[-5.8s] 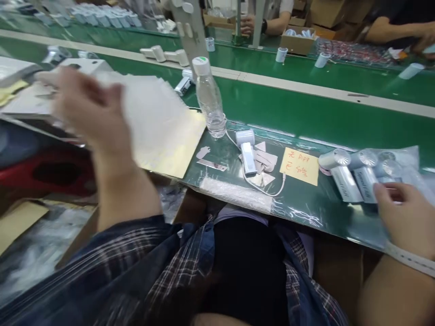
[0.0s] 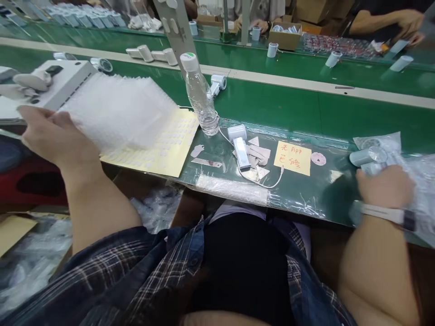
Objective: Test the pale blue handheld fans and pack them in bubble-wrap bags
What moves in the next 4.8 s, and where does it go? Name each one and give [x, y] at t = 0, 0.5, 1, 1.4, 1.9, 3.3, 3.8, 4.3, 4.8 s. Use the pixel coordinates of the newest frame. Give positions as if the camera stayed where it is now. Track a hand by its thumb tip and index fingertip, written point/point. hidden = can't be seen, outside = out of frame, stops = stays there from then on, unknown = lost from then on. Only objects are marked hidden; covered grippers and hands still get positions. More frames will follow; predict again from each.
pale blue handheld fan: [239, 148] [239, 148] [239, 148] [239, 148] [239, 148] [239, 148] [239, 148] [241, 147] [241, 121]
pale blue handheld fan: [217, 86] [217, 86] [217, 86] [217, 86] [217, 86] [217, 86] [217, 86] [217, 86] [224, 75]
pale blue handheld fan: [367, 160] [348, 168] [297, 156] [251, 145] [249, 167] hidden hidden hidden hidden
bubble-wrap bag: [119, 113] [218, 116] [221, 126] [210, 133] [205, 140] hidden hidden hidden hidden
left hand: [63, 110]/[57, 125] [245, 137]/[250, 138] [251, 148]/[261, 142] [235, 130]/[239, 116] [251, 154]/[276, 148] [321, 234]/[324, 222] unknown
right hand: [370, 171]/[387, 174] [343, 182]/[358, 178] unknown

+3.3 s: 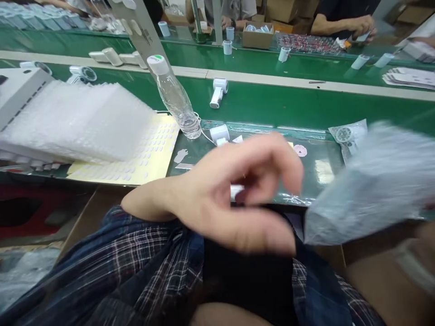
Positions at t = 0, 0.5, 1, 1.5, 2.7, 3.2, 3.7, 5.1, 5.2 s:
pale blue handheld fan: [222, 139] [222, 139] [224, 144] [216, 118] [193, 115] [196, 119] [195, 121] [236, 141] [239, 131]
pale blue handheld fan: [218, 92] [218, 92] [218, 92] [214, 84] [146, 100] [159, 99] [148, 101] [245, 118] [271, 126]
white charging cable: [241, 182] [241, 182] [241, 182] [241, 182] [220, 190] [217, 181] [223, 188] [240, 178] [240, 178]

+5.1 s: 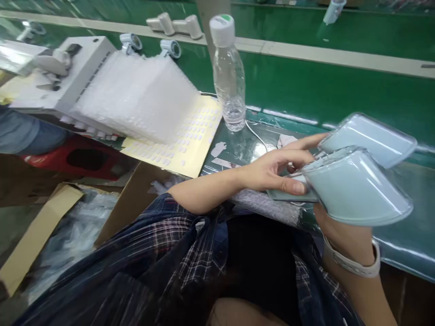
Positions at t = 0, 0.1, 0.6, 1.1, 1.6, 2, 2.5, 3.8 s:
pale blue handheld fan: [343, 186] [330, 156] [318, 145] [317, 144] [310, 141] [315, 144] [314, 145] [316, 167]
pale blue handheld fan: [367, 145] [402, 161] [396, 177] [377, 170] [363, 176] [360, 176] hidden [366, 185]
left hand: [312, 185]/[310, 175] [312, 160]/[308, 164] [313, 189]/[310, 160] [309, 189]/[311, 155] [314, 172]/[304, 152] [312, 176]/[309, 152] [313, 175]/[307, 150] [321, 202]/[311, 179]
right hand: [319, 183]/[323, 162] [329, 185]/[337, 171] [349, 197]/[346, 186] [338, 194]/[337, 182] [337, 192]/[330, 183] [334, 191]/[329, 182] unknown

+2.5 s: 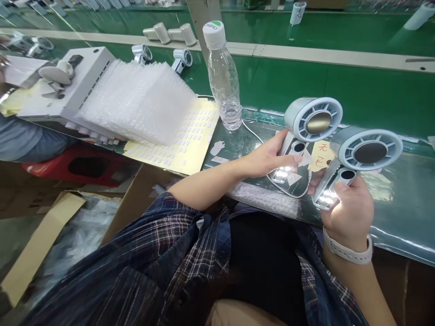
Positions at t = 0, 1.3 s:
pale blue handheld fan: [306, 136] [308, 155]
left hand: [306, 163]/[301, 142] [312, 185]/[305, 168]

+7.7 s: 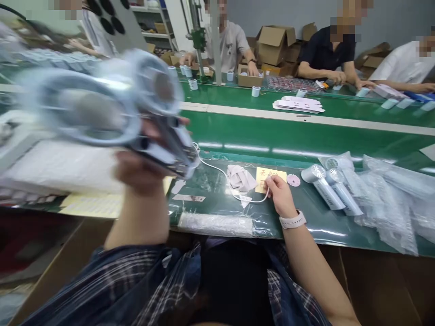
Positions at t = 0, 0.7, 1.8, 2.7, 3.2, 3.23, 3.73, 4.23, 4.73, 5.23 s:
pale blue handheld fan: [109, 118] [216, 156] [212, 161] [237, 154] [246, 164] [246, 164] [248, 166] [245, 164] [251, 169] hidden
pale blue handheld fan: [163, 104] [231, 151] [227, 151] [287, 170] [280, 176] [280, 176] [279, 178] stops
white charging cable: [241, 198] [219, 214] [218, 214] [238, 208] stops
left hand: [146, 90]/[212, 117] [198, 152]/[230, 165] [186, 162]/[226, 175] [234, 161]/[242, 169] [248, 187]/[247, 174] [248, 187]/[247, 174] [249, 192]/[249, 174] [248, 178]/[245, 171] [251, 184]/[250, 173] unknown
right hand: [265, 176]/[265, 185] [227, 200]/[232, 212] [235, 197]/[237, 211] [263, 193]/[273, 179] [264, 197]/[270, 186] [264, 197]/[269, 186] [266, 197]/[269, 187] stops

